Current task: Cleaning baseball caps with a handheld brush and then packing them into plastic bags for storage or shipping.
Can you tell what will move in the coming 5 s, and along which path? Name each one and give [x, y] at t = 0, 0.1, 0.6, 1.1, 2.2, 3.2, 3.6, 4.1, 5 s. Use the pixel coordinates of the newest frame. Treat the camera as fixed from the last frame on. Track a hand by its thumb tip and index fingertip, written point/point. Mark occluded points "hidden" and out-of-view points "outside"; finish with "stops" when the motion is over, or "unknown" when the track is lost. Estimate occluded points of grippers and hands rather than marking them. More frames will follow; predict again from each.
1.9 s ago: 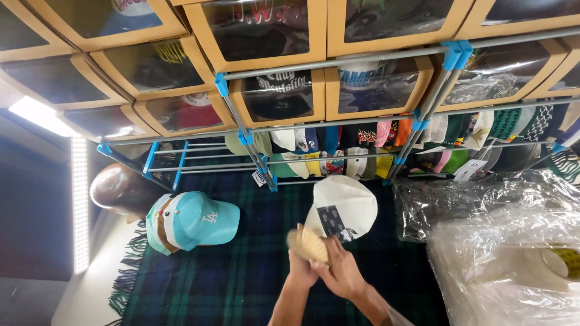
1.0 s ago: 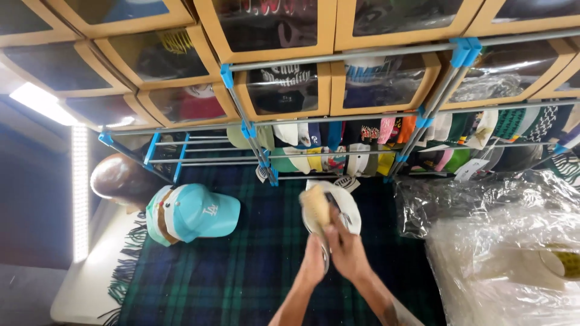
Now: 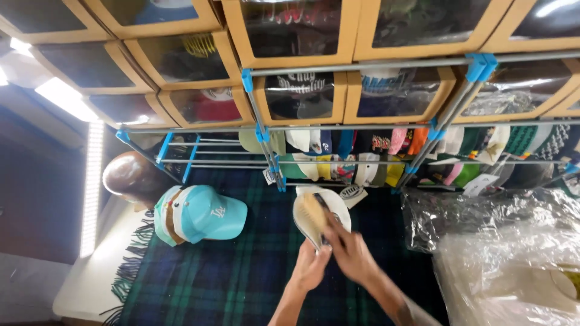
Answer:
white cap with dark patterned band: [324, 214] [318, 211] [306, 225] [316, 226] [359, 253] [307, 214] [333, 213] [318, 241] [306, 211]
wooden hand brush: [317, 217] [318, 231] [343, 250] [345, 224] [332, 240] [324, 251] [325, 265] [324, 256] [298, 251]
left hand: [326, 242]/[333, 227] [317, 240]/[329, 224] [282, 226]/[302, 215] [320, 240]/[328, 217] [313, 227]/[320, 216] [273, 227]/[266, 216] [304, 251]/[304, 241] [288, 247]/[287, 236] [278, 222]/[277, 202]
right hand: [329, 230]/[328, 209] [331, 244]/[328, 222] [332, 280]/[346, 247] [328, 249]/[334, 224] [339, 260]/[339, 238] [326, 264]/[328, 243] [326, 240]/[323, 229] [322, 251]/[316, 240] [307, 265]/[305, 251]

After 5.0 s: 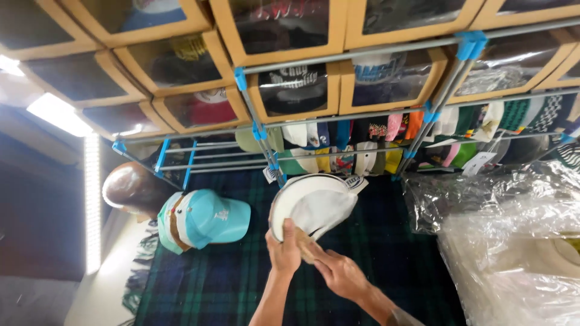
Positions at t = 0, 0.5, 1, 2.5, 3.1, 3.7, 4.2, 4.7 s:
white cap with dark patterned band: [314, 206] [331, 194] [348, 217] [341, 208] [337, 226] [329, 234] [309, 228] [309, 231]
wooden hand brush: [309, 248] [346, 215] [340, 249] [332, 236] [333, 232] [358, 193] [353, 242] [354, 251]
left hand: [288, 221]/[284, 201] [310, 201]/[315, 186] [323, 223]/[323, 207] [316, 211]/[318, 203] [301, 217]/[307, 214] [304, 223]/[306, 215] [301, 250]/[312, 249] [286, 249]/[282, 234]
right hand: [319, 261]/[316, 248] [357, 227]/[341, 220] [337, 239]/[328, 225] [329, 237]/[324, 221] [343, 247]/[337, 229] [358, 208]/[371, 192] [348, 246]/[357, 224] [344, 263]/[367, 241]

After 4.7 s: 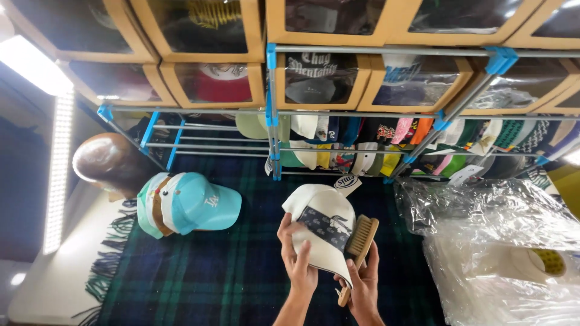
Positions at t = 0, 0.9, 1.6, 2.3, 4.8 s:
white cap with dark patterned band: [320, 226] [306, 236] [332, 207] [362, 226] [444, 321]
wooden hand brush: [359, 249] [344, 226] [386, 238] [399, 266] [399, 266]
left hand: [302, 243]/[296, 227] [300, 232]/[314, 221] [340, 213]/[331, 200] [363, 205]/[361, 204] [436, 225]/[437, 209]
right hand: [350, 261]/[371, 240] [358, 245]/[356, 221] [387, 256]/[392, 234] [370, 255]/[364, 247] outside

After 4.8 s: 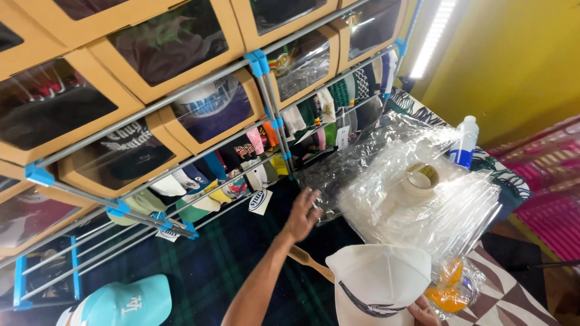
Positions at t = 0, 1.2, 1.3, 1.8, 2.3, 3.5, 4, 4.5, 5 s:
white cap with dark patterned band: [379, 283] [310, 255] [310, 253] [252, 275] [243, 250] [221, 254] [223, 274] [221, 270] [228, 289]
empty clear plastic bag: [349, 168] [311, 192] [308, 191] [247, 201] stops
left hand: [323, 210]/[323, 192] [293, 306]/[302, 301] [289, 294]/[299, 291] [228, 306]/[231, 289] [213, 308]/[202, 294] [242, 278]/[243, 267] [212, 304]/[227, 272] [202, 300]/[208, 275] [261, 276]/[224, 281]
right hand: [407, 301]/[404, 280] [326, 252]/[317, 234] [326, 251]/[317, 233] [274, 261]/[267, 251] [254, 251]/[255, 245] [246, 277]/[260, 276] [229, 290]/[221, 288] [258, 286]/[250, 271] [241, 247]/[236, 249]

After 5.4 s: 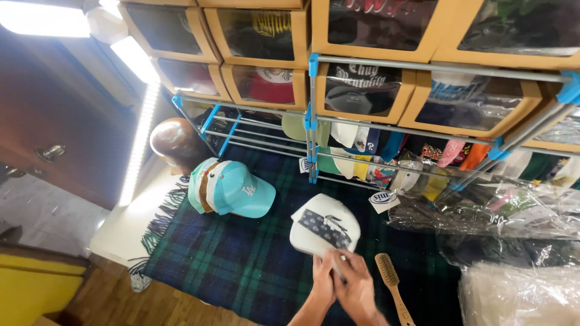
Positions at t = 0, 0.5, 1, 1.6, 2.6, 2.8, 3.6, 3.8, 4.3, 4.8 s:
white cap with dark patterned band: [324, 228] [290, 227] [245, 134] [290, 129] hidden hidden hidden hidden hidden [259, 105]
orange cap in clear plastic bag: hidden hidden hidden hidden outside outside outside outside outside [250, 219]
left hand: [330, 249]/[326, 230] [269, 242]/[266, 232] [220, 129]/[217, 127] [268, 103]/[268, 101] [401, 277]/[411, 275] outside outside outside outside [212, 217]/[206, 200]
right hand: [336, 262]/[333, 249] [320, 220]/[320, 210] [303, 157]/[304, 152] [341, 170]/[339, 172] [393, 274]/[388, 277] outside outside outside outside [283, 236]/[288, 244]

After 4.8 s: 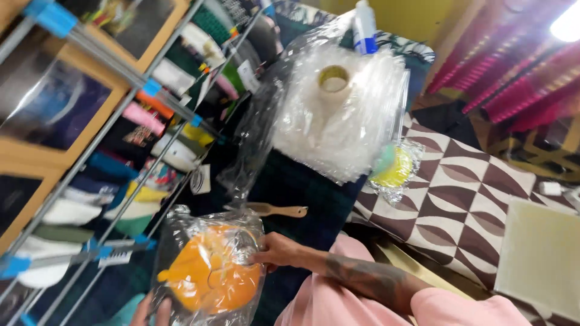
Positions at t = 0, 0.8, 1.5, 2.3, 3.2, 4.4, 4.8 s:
orange cap in clear plastic bag: [213, 270] [267, 254] [259, 251] [265, 244] [271, 248] [268, 249] [256, 237]
left hand: [177, 299]/[157, 291] [243, 224]/[239, 219] [254, 205]/[252, 206] [216, 253]/[215, 249] [229, 276]/[217, 272] [259, 227]/[250, 215] [237, 217]/[233, 216]
right hand: [250, 259]/[260, 262] [294, 230]/[296, 226] [272, 221]/[269, 222] [238, 240]/[231, 226] [235, 262]/[229, 257] [230, 253]/[256, 238] [284, 232]/[287, 237]

